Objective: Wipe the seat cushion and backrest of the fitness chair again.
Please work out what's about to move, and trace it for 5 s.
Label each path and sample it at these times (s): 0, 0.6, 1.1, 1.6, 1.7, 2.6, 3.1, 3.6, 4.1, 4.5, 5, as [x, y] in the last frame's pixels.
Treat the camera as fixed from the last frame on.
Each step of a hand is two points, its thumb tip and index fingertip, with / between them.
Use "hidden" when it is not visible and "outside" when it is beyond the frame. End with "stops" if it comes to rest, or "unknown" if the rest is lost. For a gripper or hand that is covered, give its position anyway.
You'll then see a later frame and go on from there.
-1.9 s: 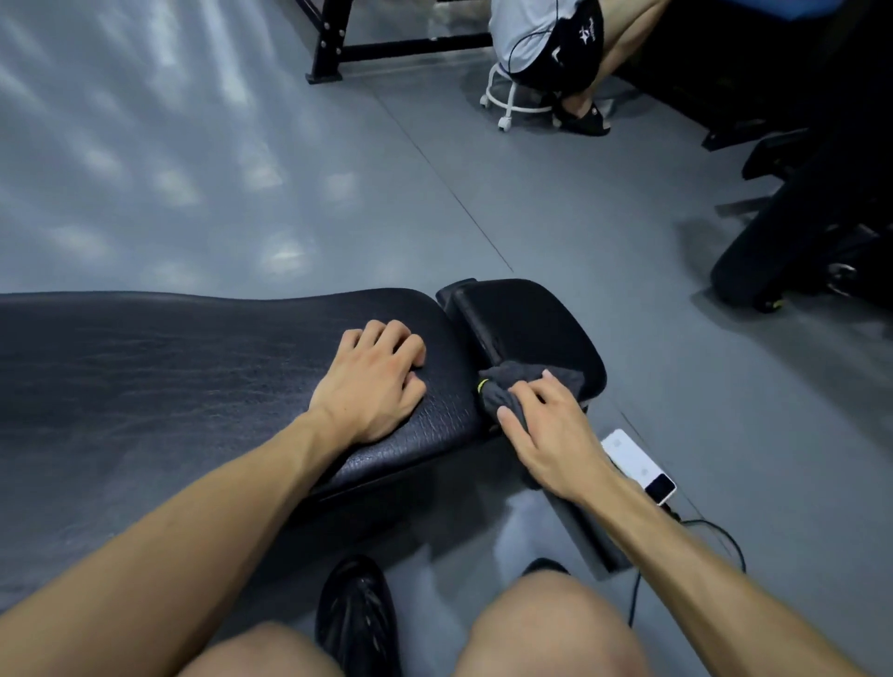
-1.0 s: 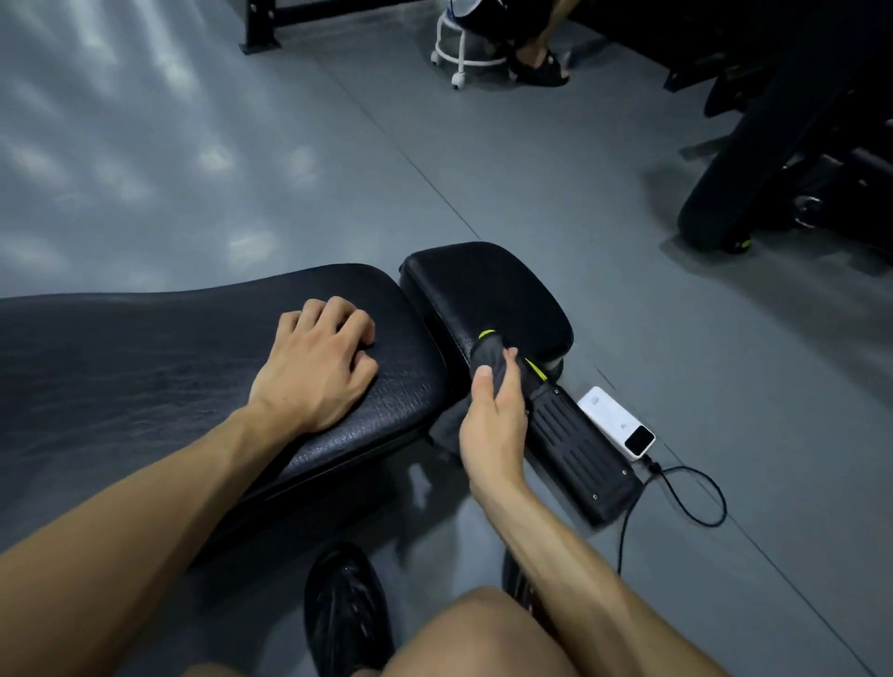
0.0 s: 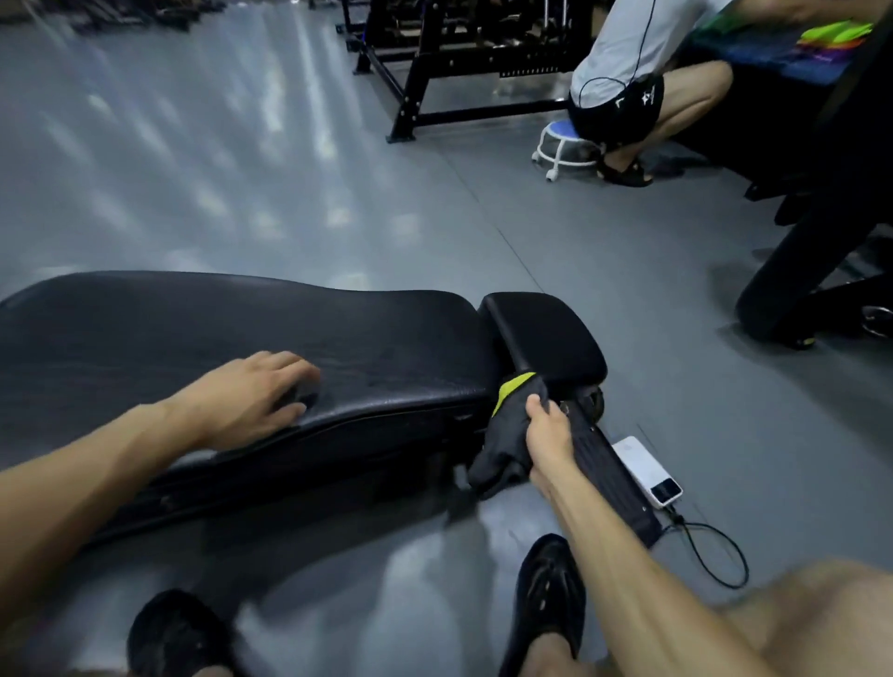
dark gray cloth with yellow trim: [507, 433] [468, 429] [356, 450] [393, 394] [386, 393] [391, 391] [341, 398] [178, 452] [201, 439] outside outside
left hand: [305, 405]/[314, 381] [312, 406]/[323, 384] [306, 406]/[316, 385] [306, 405]/[314, 384] [308, 404]/[316, 383] [264, 394]/[286, 370] [68, 423]/[90, 401] [29, 435]/[76, 404] outside/[20, 385] outside outside
right hand: [529, 401]/[516, 403] [507, 400]/[511, 403] [390, 420]/[383, 428] [356, 418]/[368, 386] [358, 432]/[368, 388] [381, 437]/[394, 357] [344, 452]/[336, 368] [221, 504]/[175, 415] [208, 506]/[177, 409] outside outside

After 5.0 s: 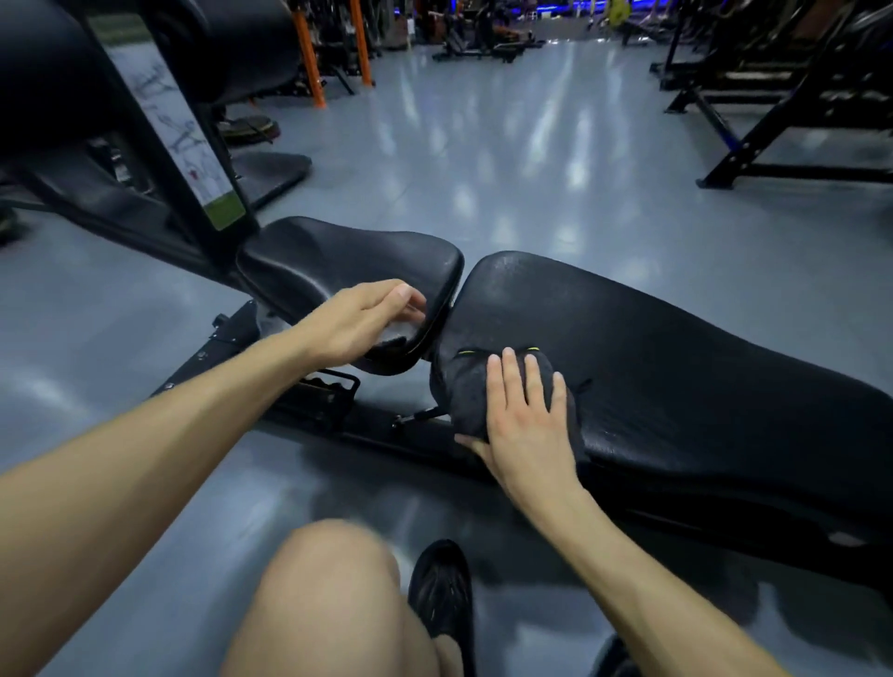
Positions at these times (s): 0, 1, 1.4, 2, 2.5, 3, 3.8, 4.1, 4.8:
dark gray cloth with yellow trim: [502, 398] [446, 343] [455, 364] [447, 323] [445, 324] [467, 287] [472, 256] [460, 261] [356, 333]
left hand: [408, 286]/[425, 309] [381, 284]/[389, 299] [376, 291]/[386, 311] [354, 267]/[367, 290] [380, 245]/[385, 268] [361, 263]/[376, 283] [367, 239]/[377, 262] [367, 254]/[377, 270] [271, 284]/[293, 282]
right hand: [462, 450]/[506, 370] [409, 369]/[444, 299] [419, 403]/[456, 328] [436, 304]/[453, 265] [428, 321]/[459, 277] [460, 271]/[471, 262] [471, 254]/[475, 246] [460, 270]/[470, 261] [368, 370]/[353, 311]

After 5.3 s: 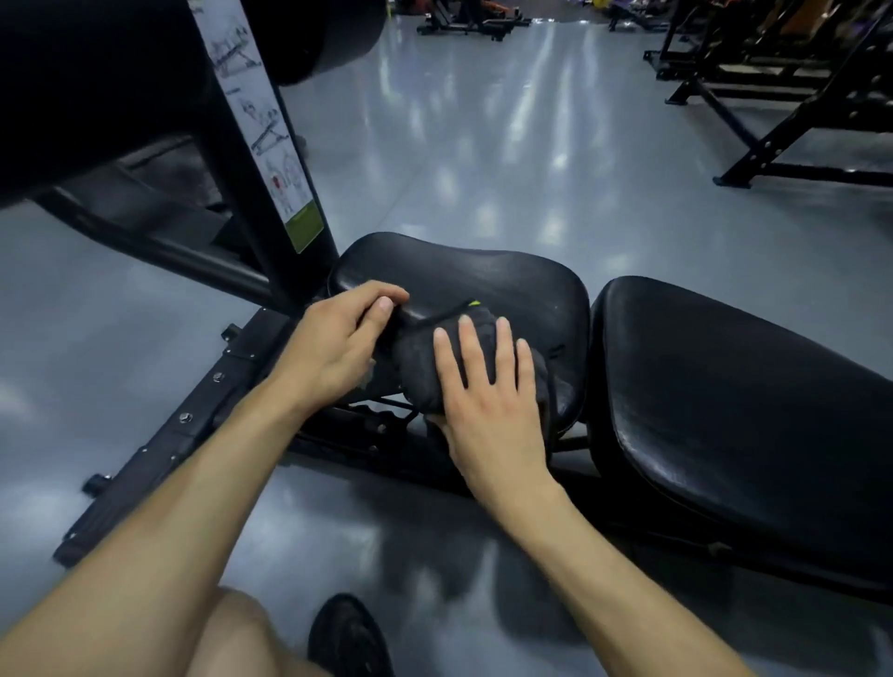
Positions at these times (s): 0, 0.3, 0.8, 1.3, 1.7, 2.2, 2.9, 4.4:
dark gray cloth with yellow trim: [460, 366] [480, 391] [390, 340] [327, 306] [341, 308] [350, 300] [365, 276] [457, 269]
left hand: [386, 301]/[408, 297] [343, 289]/[366, 282] [258, 267]/[297, 269] [230, 259]/[271, 261] [251, 244]/[289, 250] [248, 251]/[286, 248] [279, 239]/[308, 236] [407, 256]/[417, 266]
right hand: [445, 402]/[452, 328] [480, 448]/[481, 370] [396, 394]/[376, 319] [318, 318]/[325, 281] [298, 282]/[319, 272] [329, 270]/[333, 252] [328, 231]/[362, 243] [427, 224]/[457, 253]

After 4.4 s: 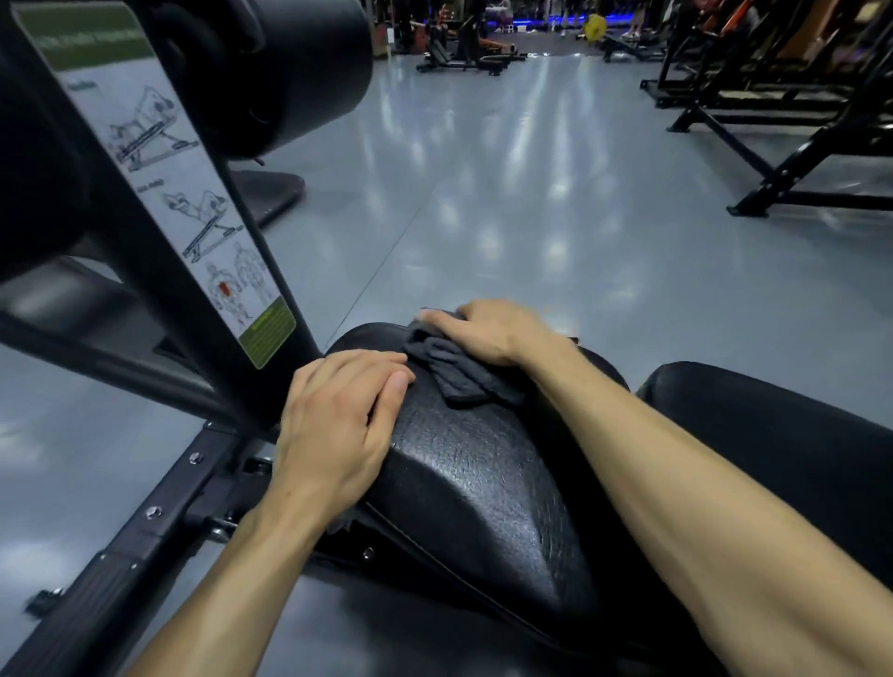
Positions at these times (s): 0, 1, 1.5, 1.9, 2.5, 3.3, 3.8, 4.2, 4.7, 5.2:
dark gray cloth with yellow trim: [463, 363] [587, 389] outside [709, 417] [661, 393] [781, 401] [870, 430] [766, 401] [717, 387] outside
left hand: [398, 375]/[412, 381] [572, 409]/[569, 418] [655, 459]/[618, 466] [616, 438]/[596, 433] [612, 422]/[608, 412] [769, 471]/[729, 425] [763, 470]/[728, 428] [760, 471]/[729, 435] [748, 471]/[722, 436] [749, 469]/[728, 435]
right hand: [424, 316]/[463, 338] [615, 363]/[637, 371] outside [708, 436]/[706, 378] [624, 367]/[662, 381] [749, 375]/[765, 398] [849, 407]/[863, 438] [764, 386]/[751, 391] [695, 371]/[694, 377] [890, 417]/outside

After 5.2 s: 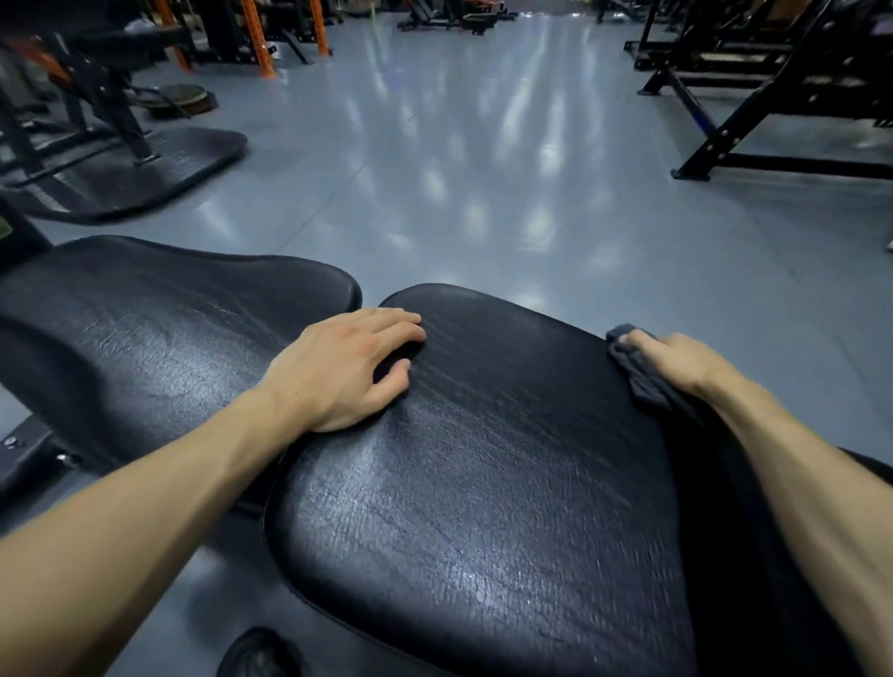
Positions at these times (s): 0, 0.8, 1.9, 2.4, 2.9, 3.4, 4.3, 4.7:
dark gray cloth with yellow trim: [649, 373] [670, 393] outside outside outside outside outside outside
left hand: [405, 363]/[419, 340] [414, 361]/[435, 342] [730, 444]/[744, 445] [826, 481]/[830, 476] [829, 483]/[827, 480] [886, 492]/[879, 493] outside/[889, 488] outside/[886, 488]
right hand: [619, 335]/[639, 371] [641, 366]/[655, 378] outside [891, 435]/outside outside outside outside outside

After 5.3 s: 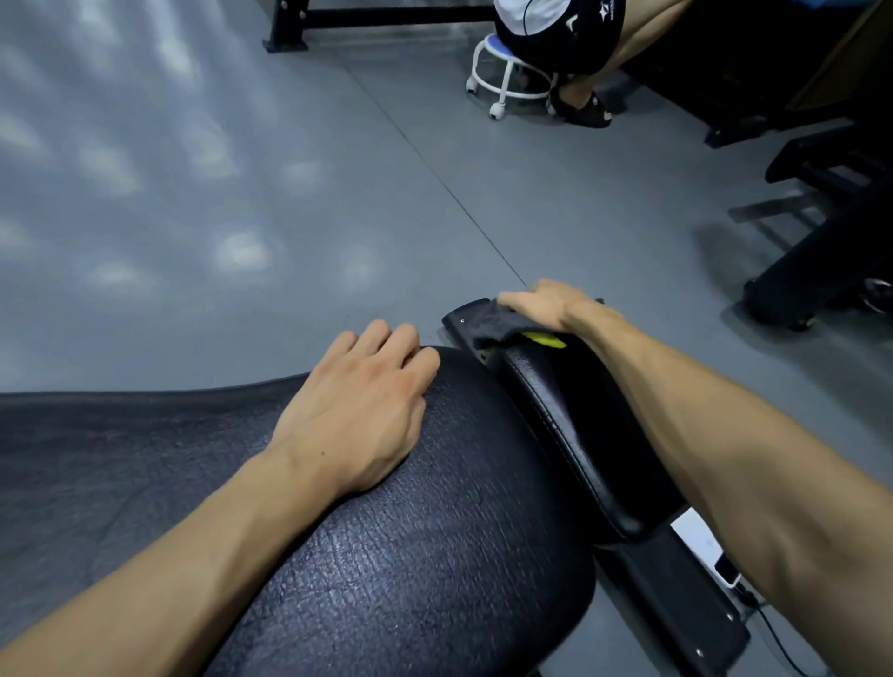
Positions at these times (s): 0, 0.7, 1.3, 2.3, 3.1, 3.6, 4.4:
dark gray cloth with yellow trim: [513, 325] [684, 446] [692, 512] [606, 446] [476, 408] [353, 432] hidden
left hand: [413, 389]/[406, 387] [413, 395]/[406, 389] [405, 424]/[408, 409] [383, 467]/[397, 444] outside outside unknown
right hand: [496, 302]/[525, 322] [702, 419]/[681, 439] [730, 521]/[718, 529] [602, 473]/[560, 415] [421, 394]/[424, 330] [297, 445]/[266, 368] unknown

